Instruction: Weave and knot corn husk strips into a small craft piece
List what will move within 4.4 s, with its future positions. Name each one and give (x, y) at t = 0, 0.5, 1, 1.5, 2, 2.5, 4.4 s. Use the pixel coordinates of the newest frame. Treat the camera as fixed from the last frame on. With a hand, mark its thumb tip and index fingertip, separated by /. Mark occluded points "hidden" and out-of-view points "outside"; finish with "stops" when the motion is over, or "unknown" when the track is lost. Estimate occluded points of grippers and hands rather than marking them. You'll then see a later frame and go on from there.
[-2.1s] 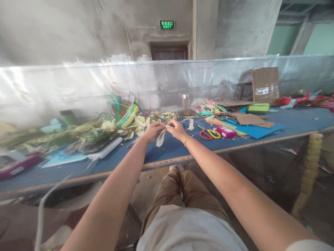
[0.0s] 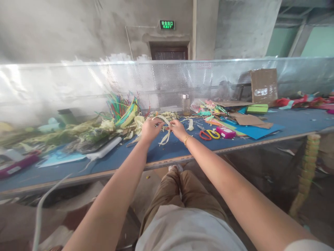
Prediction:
left hand: (164, 124)/(163, 125) (166, 131)/(166, 131) (165, 126)/(162, 126) (165, 124)/(163, 126) (164, 125)/(163, 127) (163, 125)/(161, 124) (167, 126)/(167, 127)
right hand: (169, 127)/(169, 125) (168, 127)/(167, 125) (172, 121)/(172, 126) (172, 120)/(173, 122) (164, 129)/(166, 131) (164, 130)/(166, 133) (171, 121)/(172, 125)

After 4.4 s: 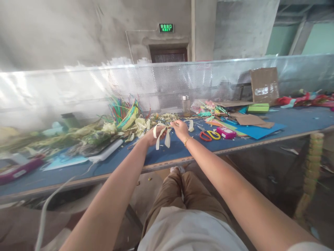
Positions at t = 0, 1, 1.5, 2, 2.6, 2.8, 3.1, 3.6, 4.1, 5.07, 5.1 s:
pale woven corn husk strips: (164, 131) (162, 133) (157, 130) (163, 131) stops
right hand: (171, 123)/(172, 126) (158, 125)/(159, 127) (159, 124)/(160, 129) (168, 120)/(164, 115) (170, 126)/(170, 128) stops

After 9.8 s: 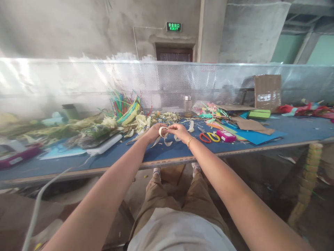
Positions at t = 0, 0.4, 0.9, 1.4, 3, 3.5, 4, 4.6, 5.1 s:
right hand: (168, 131)/(167, 129) (169, 130)/(169, 129) (170, 127)/(173, 125) (174, 124)/(178, 122) (169, 129)/(170, 131) (171, 128)/(171, 130) (172, 128)/(172, 129) (169, 128)/(168, 125) (169, 128)/(170, 130)

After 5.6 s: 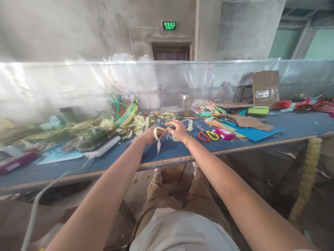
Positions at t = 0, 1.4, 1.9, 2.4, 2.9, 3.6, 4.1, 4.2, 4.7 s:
pale woven corn husk strips: (163, 132) (170, 132) (170, 130) (170, 130) (171, 130) (171, 129) (171, 130) (171, 130) (166, 130)
left hand: (167, 133)/(166, 132) (168, 134)/(167, 132) (168, 131)/(165, 131) (168, 130)/(165, 131) (169, 131)/(166, 132) (166, 126)/(165, 128) (169, 129)/(169, 132) (170, 131)/(169, 131) (167, 128)/(165, 128)

